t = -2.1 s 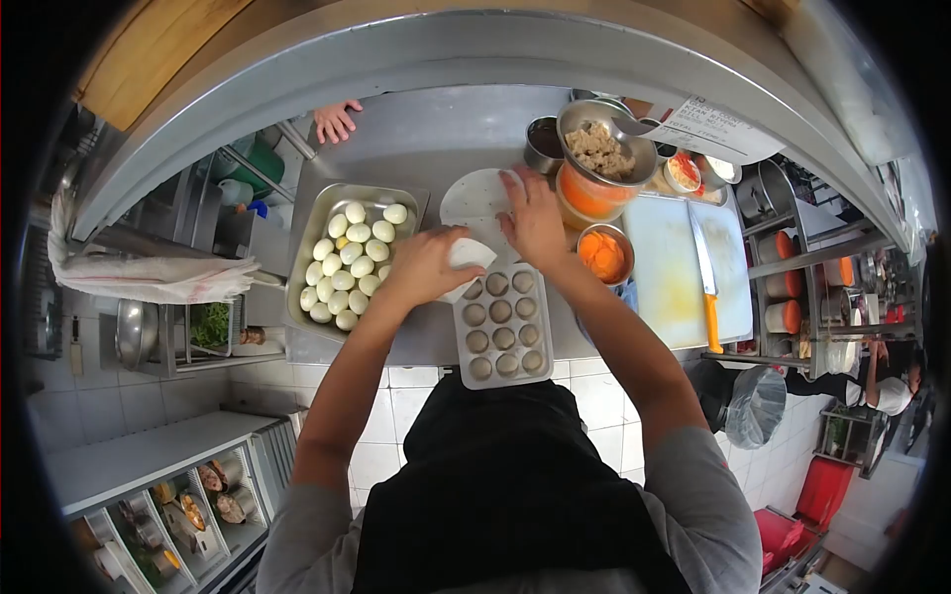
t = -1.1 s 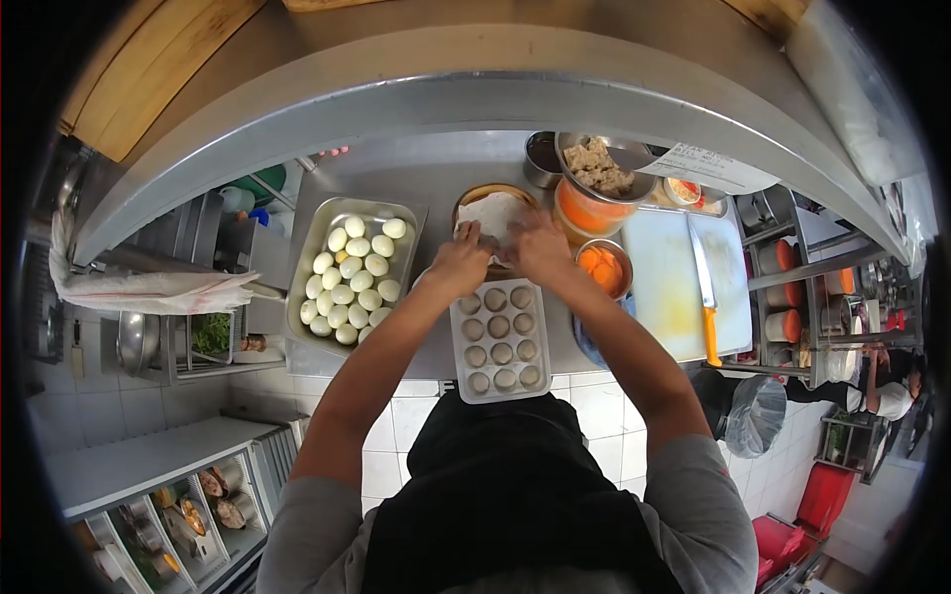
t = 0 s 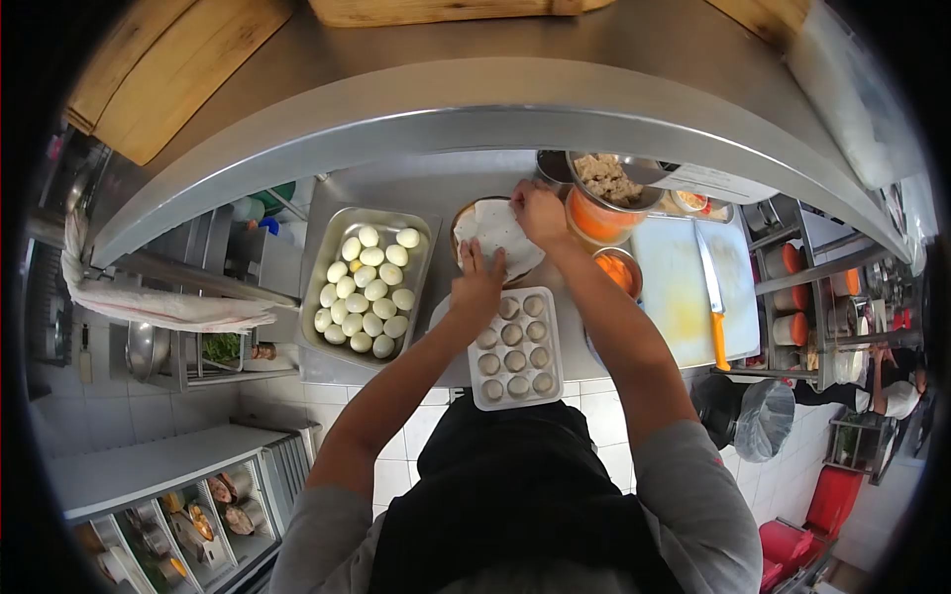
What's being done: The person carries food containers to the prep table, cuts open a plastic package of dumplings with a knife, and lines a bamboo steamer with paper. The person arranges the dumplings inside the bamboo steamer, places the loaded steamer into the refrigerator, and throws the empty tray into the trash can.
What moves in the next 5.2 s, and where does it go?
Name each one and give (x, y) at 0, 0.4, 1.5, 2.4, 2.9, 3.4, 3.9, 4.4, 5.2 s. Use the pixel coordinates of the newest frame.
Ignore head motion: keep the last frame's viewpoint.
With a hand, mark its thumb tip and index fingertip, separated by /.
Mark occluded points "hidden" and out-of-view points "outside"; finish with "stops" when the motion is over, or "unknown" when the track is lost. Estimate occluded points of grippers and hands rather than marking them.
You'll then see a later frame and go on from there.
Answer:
white plastic dumpling tray: (514, 349) (514, 349) (514, 349) (527, 348) (552, 300) (524, 305) (510, 320) stops
round white paper liner: (498, 238) (490, 242) (484, 237) (505, 202) stops
round white paper liner: (441, 313) (442, 324) (439, 321) (449, 378) (474, 332) (462, 361) (454, 365) (445, 357) (442, 365)
left hand: (489, 280)/(500, 245) (490, 288)/(498, 253) (484, 291)/(484, 255) (466, 306)/(463, 297) (470, 247)/(473, 264) (485, 298)/(475, 293) (480, 317)/(465, 304) (492, 303)/(473, 292) (501, 321)/(470, 263)
right hand: (514, 199)/(520, 190) (514, 203)/(516, 195) (522, 260)/(508, 259) (563, 354)/(572, 346) (573, 319)/(588, 295) (522, 345)/(520, 322) (516, 300)/(526, 288) (526, 295)/(528, 277) (550, 335)/(558, 305)

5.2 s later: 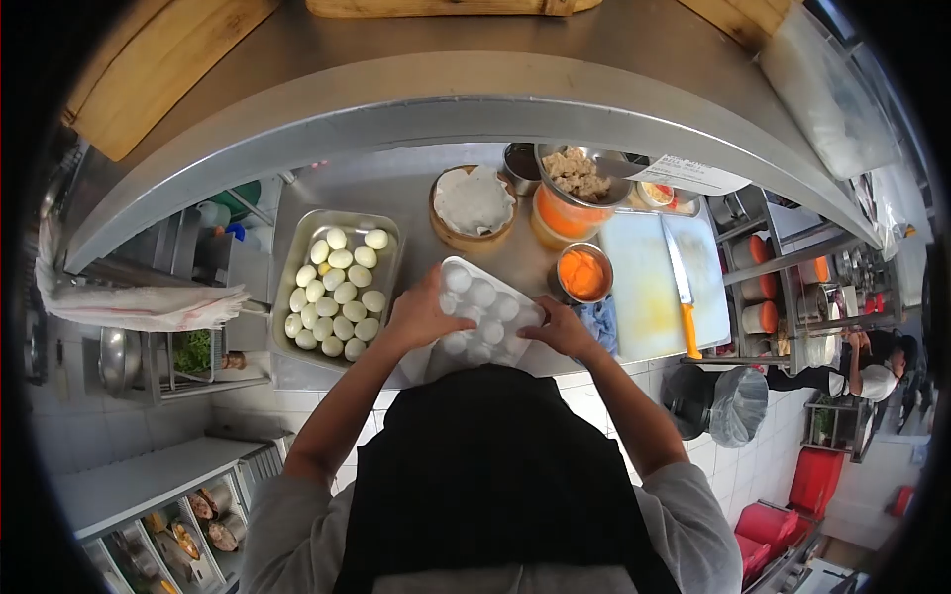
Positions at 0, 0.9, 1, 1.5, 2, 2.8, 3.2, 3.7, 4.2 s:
white plastic dumpling tray: (483, 316) (488, 305) (492, 303) (484, 292) (474, 287) (657, 295) (670, 305) (672, 273) (676, 282)
round white paper liner: (416, 365) (430, 357) (431, 361) (430, 355) (421, 347) (391, 361) hidden hidden hidden
small white dumpling: hidden hidden hidden hidden hidden hidden (675, 293) (672, 265) (660, 268)
left hand: (472, 319)/(440, 262) (475, 312)/(432, 257) (479, 318)/(433, 258) (473, 308)/(425, 251) (457, 293)/(422, 243) (433, 303)/(425, 275) (446, 328)/(440, 299) (480, 323)/(469, 298) (647, 341)/(655, 293)
right hand: (521, 331)/(528, 301) (507, 312)/(538, 290) (503, 309)/(540, 289) (494, 327)/(543, 287) (513, 318)/(534, 290) (679, 350)/(693, 319) (672, 348)/(670, 339) (660, 320)/(669, 305) (664, 282)/(663, 264)

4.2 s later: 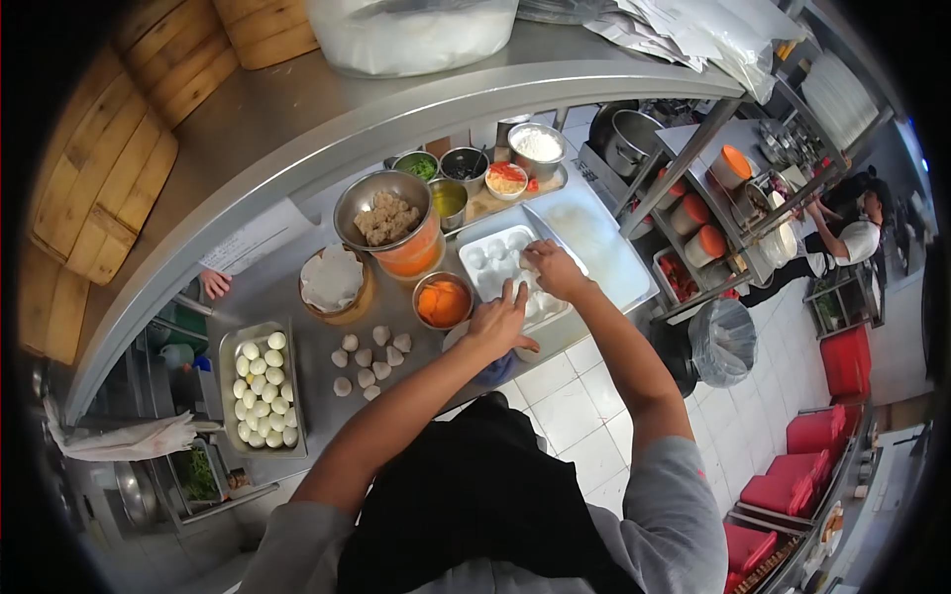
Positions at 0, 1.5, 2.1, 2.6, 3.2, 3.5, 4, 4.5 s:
white plastic dumpling tray: (510, 272) (486, 293) stops
round white paper liner: hidden (343, 415) (316, 353) (315, 388) (329, 440) (311, 386) (314, 374) hidden
small white dumpling: (342, 386) (342, 386) (342, 386) (342, 386) (344, 391) (298, 332) hidden hidden
left hand: (533, 338)/(520, 287) (345, 361)/(339, 344) (326, 297)/(316, 282) (325, 334)/(318, 317) (348, 396)/(344, 377) (301, 339)/(301, 323) (294, 324)/(295, 316) (330, 292)/(320, 280)
right hand: (539, 269)/(528, 252) (345, 278)/(345, 263) (371, 316)/(377, 305) (346, 286)/(346, 274) (410, 344)/(400, 336) (345, 296)/(343, 283) (353, 269)/(350, 261) (364, 298)/(362, 287)

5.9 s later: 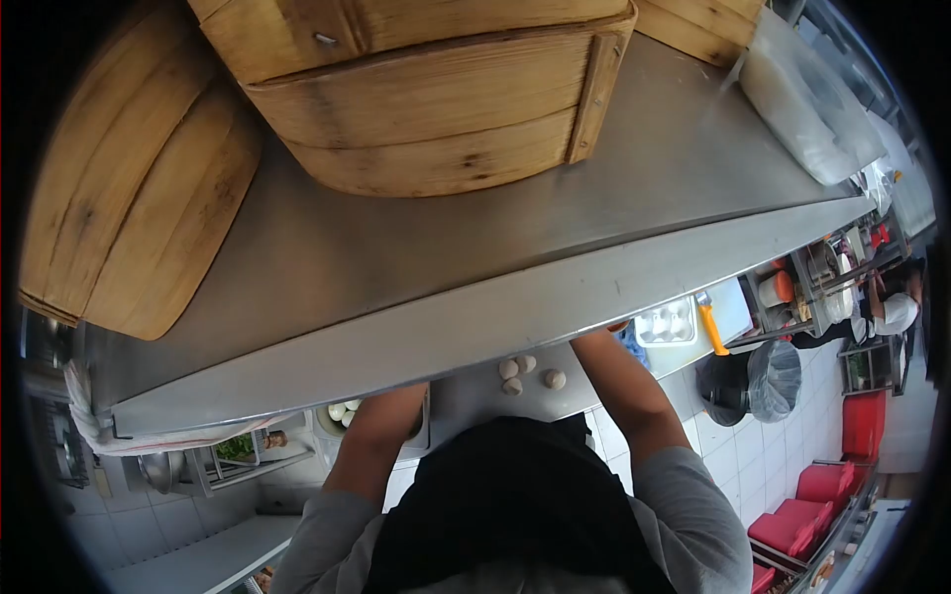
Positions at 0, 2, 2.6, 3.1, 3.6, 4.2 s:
round white paper liner: hidden (457, 483) (501, 493) (504, 445) (472, 415) (519, 424)
round bamboo steamer: hidden hidden (832, 281) (605, 440) (537, 392) (519, 370)
left hand: (474, 277)/(465, 262) (472, 434)/(489, 427) (505, 439)/(484, 423) (519, 397)/(485, 375) (495, 359)/(475, 339) (496, 402)/(486, 386)

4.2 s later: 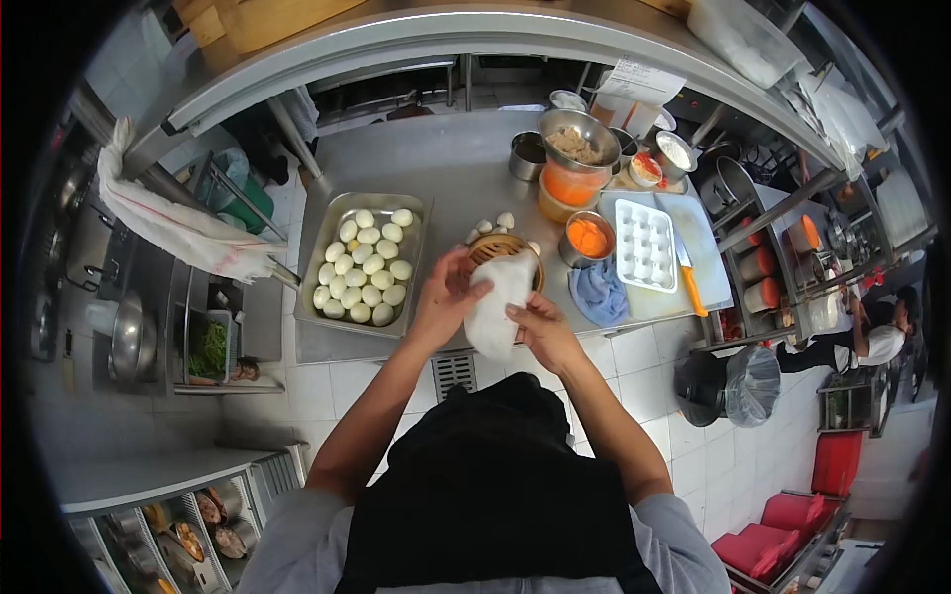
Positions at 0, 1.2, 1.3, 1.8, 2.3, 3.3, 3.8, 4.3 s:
round white paper liner: (498, 301) (502, 276) (500, 280) (496, 276) stops
small white dumpling: (533, 248) hidden hidden hidden hidden (538, 243) (536, 239) (522, 227)
left hand: (480, 267)/(473, 253) (455, 279)/(456, 288) (452, 281)/(452, 290) (457, 282)/(452, 281) (475, 250)/(470, 246) (509, 294)/(509, 259) (517, 290)/(507, 258) (502, 292)/(499, 273)
right hand: (505, 307)/(501, 296) (511, 234)/(513, 219) (504, 242)/(505, 220) (507, 299)/(496, 267) (512, 303)/(501, 276) (547, 244)/(536, 230) (538, 249)/(536, 238) (523, 237)/(522, 218)

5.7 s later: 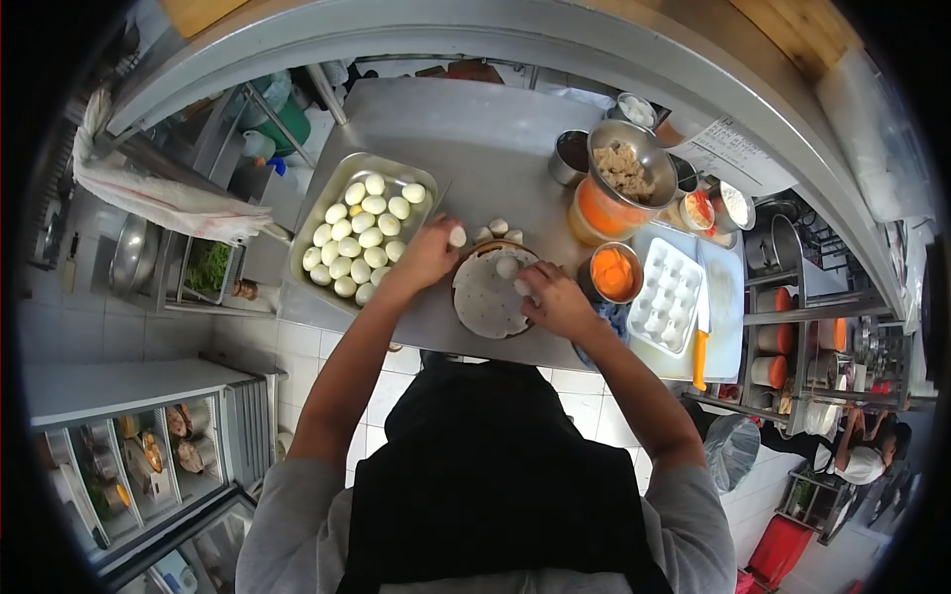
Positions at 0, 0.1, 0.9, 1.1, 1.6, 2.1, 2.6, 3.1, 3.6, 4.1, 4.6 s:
small white dumpling: (456, 236) (455, 234) (459, 272) (472, 279) (475, 294) (477, 307) (477, 307) hidden hidden hidden hidden
small white dumpling: (481, 233) (481, 233) (481, 233) (481, 233) (481, 233) (480, 231) (474, 226) (494, 287) (490, 281) stops
small white dumpling: (514, 236) (514, 236) (514, 236) (514, 236) (514, 236) (514, 267) (515, 302) (510, 318) stops
small white dumpling: (498, 226) (498, 226) (498, 226) (498, 226) (498, 226) (498, 226) (498, 226) (498, 226) (498, 226) (497, 223) (511, 288)
left hand: (450, 245)/(461, 222) (453, 248)/(461, 221) (462, 282)/(464, 254) (471, 287)/(471, 259) (472, 302)/(481, 291) (481, 239)/(483, 222) (475, 234)/(476, 216) (492, 294)/(493, 276) (489, 287)/(491, 271) (481, 306)/(481, 290) (479, 300)/(471, 276)
right hand: (529, 300)/(523, 273) (531, 302)/(525, 277) (545, 289)/(539, 268) (526, 295)/(528, 275) (538, 302)/(535, 288) (507, 232)/(519, 219) (514, 310)/(511, 285) (527, 289)/(526, 273) (518, 278)/(516, 264) (496, 226)/(495, 211) (513, 301)/(511, 276)

